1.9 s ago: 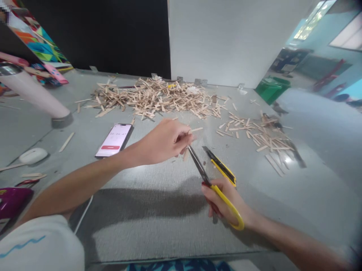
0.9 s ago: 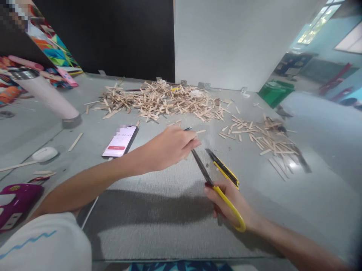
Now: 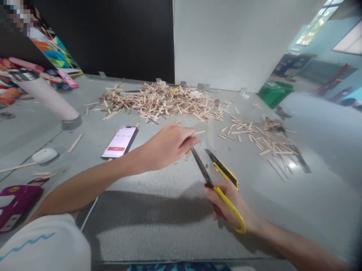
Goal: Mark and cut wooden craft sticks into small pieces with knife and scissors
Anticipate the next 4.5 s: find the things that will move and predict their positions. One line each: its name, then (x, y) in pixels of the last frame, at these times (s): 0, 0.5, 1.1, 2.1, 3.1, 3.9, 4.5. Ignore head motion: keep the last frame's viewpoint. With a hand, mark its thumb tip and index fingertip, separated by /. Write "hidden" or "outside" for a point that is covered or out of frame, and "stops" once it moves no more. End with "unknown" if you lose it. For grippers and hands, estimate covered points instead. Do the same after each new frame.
left hand: (199, 138)/(186, 152) (199, 139)/(187, 154) (200, 140)/(185, 154) (188, 149)/(186, 151) (199, 138)/(194, 149) stops
right hand: (199, 189)/(215, 207) (199, 190)/(218, 209) (198, 191)/(216, 207) (199, 190)/(221, 214) (203, 185)/(212, 205) (200, 183)/(218, 208) (202, 184)/(217, 206)

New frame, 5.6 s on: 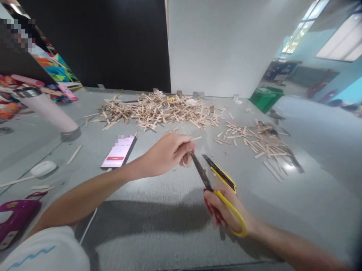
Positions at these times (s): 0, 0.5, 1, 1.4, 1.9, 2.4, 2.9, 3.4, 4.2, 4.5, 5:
wooden craft stick: (189, 160) (189, 159) (189, 160) (187, 157) (186, 161) (186, 163) (184, 162) (183, 162) (184, 161) (182, 163) (174, 167)
left hand: (196, 144)/(192, 158) (195, 143)/(192, 157) (196, 145)/(192, 158) (194, 146)/(188, 160) (194, 145)/(190, 159) (195, 147)/(191, 160) (196, 148)/(189, 161) (197, 147)/(190, 160) (194, 145)/(185, 160) (195, 148)/(182, 163) (198, 156)/(179, 165)
right hand: (200, 191)/(215, 213) (199, 195)/(211, 209) (197, 192)/(212, 209) (197, 193)/(218, 217) (198, 193)/(213, 214) (197, 195)/(216, 213) (197, 196)/(220, 223) (198, 195)/(218, 222) (197, 198)/(214, 213) (198, 197)/(216, 216) (206, 197)/(217, 219)

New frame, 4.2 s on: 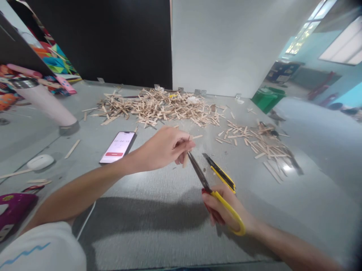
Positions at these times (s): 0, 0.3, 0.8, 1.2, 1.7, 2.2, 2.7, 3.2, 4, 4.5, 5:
scissors with yellow and red handles: (210, 192) (209, 191) (209, 191) (208, 193) (216, 191) (210, 189) (209, 190) (210, 188) (214, 177) (210, 183) (209, 182)
wooden craft stick: (185, 160) (183, 161) (175, 165) (174, 165) (193, 152) (194, 149) (195, 151) (194, 145) (193, 133) (198, 143) (197, 138)
left hand: (196, 144)/(186, 158) (196, 146)/(183, 161) (200, 155)/(180, 163) (196, 158)/(183, 165) (192, 158)/(199, 163) (191, 155)/(199, 160) (185, 154)/(200, 159) (191, 154)/(198, 161) (196, 148)/(191, 147) (199, 160)/(201, 158) (198, 154)/(201, 147)
right hand: (196, 197)/(213, 212) (198, 196)/(215, 215) (206, 196)/(216, 218) (203, 197)/(220, 223) (218, 190)/(232, 224) (205, 197)/(212, 213) (199, 195)/(213, 210) (207, 195)/(222, 218) (211, 178)/(210, 204) (206, 186)/(206, 207) (204, 183)/(206, 206)

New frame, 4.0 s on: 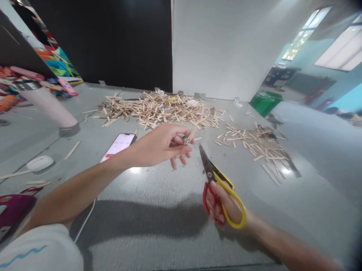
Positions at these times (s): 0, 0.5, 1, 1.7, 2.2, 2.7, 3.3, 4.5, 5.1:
scissors with yellow and red handles: (213, 179) (209, 184) (207, 184) (211, 191) (210, 192) (212, 188) (210, 182) (214, 194) (216, 194)
wooden craft stick: (192, 135) (197, 145) (197, 140) (198, 147) (196, 151) (195, 152) hidden (198, 145) (201, 145)
left hand: (195, 150)/(190, 149) (198, 162)/(200, 159) (197, 155)/(200, 148) (192, 156)/(198, 160) (189, 155)/(195, 160) (188, 152)/(196, 156) (179, 148)/(190, 153) (199, 162)/(204, 154) (204, 164)/(209, 155)
right hand: (209, 180)/(209, 206) (205, 187)/(205, 209) (203, 185)/(205, 208) (202, 193)/(213, 214) (198, 194)/(214, 215) (207, 190)/(223, 218) (208, 184)/(221, 209) (203, 201)/(217, 213) (203, 197)/(219, 210)

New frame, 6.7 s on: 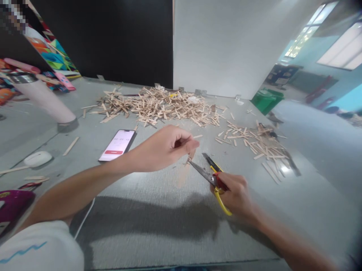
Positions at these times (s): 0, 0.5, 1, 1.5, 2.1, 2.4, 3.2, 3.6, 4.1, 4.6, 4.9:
scissors with yellow and red handles: (215, 183) (221, 186) (227, 181) (227, 184) (228, 184) (229, 184) (226, 183) (221, 184) (219, 187) (214, 176) (220, 175)
wooden craft stick: (184, 172) (204, 151) (215, 136) (216, 137) (216, 138) (218, 140) (214, 138) (211, 136) (213, 137) (201, 140) (195, 130)
left hand: (206, 148)/(183, 159) (199, 141)/(204, 140) (201, 142)/(197, 150) (198, 144)/(193, 154) (197, 144)/(193, 152) (199, 145)/(194, 153) (197, 147)/(188, 161) (199, 149)/(191, 164) (203, 153)/(196, 172) (190, 148)/(179, 163) (186, 138)/(178, 153)
right hand: (216, 181)/(220, 192) (207, 183)/(227, 196) (237, 177)/(239, 212) (236, 171)/(244, 217) (236, 170)/(245, 217) (234, 171)/(248, 219) (230, 176)/(239, 216) (223, 180)/(232, 216) (204, 185)/(221, 203) (204, 177)/(218, 186) (208, 173)/(211, 178)

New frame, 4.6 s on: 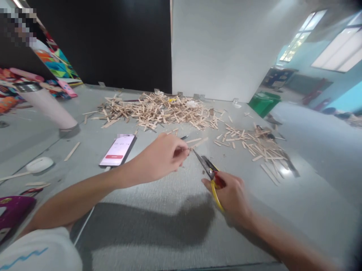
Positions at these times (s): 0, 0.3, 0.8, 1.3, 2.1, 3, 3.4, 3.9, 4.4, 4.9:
scissors with yellow and red handles: (213, 178) (219, 177) (231, 170) (228, 180) (230, 180) (229, 174) (232, 174) (241, 177) (222, 181) (215, 193)
wooden craft stick: (199, 143) (193, 133) (204, 162) (205, 173) (208, 178) (209, 173) (210, 172) (216, 170) (197, 143) (201, 145)
left hand: (188, 151)/(178, 165) (184, 142)/(177, 156) (198, 155)/(206, 159) (202, 169)/(207, 168) (203, 166)/(205, 173) (183, 164)/(196, 170) (183, 166)/(197, 171) (211, 168)/(208, 165) (207, 155)/(202, 155) (197, 158)/(197, 163)
right hand: (203, 179)/(217, 188) (207, 176)/(210, 180) (217, 174)/(212, 177) (209, 183)/(209, 189) (212, 182)/(213, 190) (215, 176)/(216, 189) (216, 176)/(217, 188) (220, 175)/(218, 180) (222, 190)/(208, 200) (221, 195)/(215, 220)

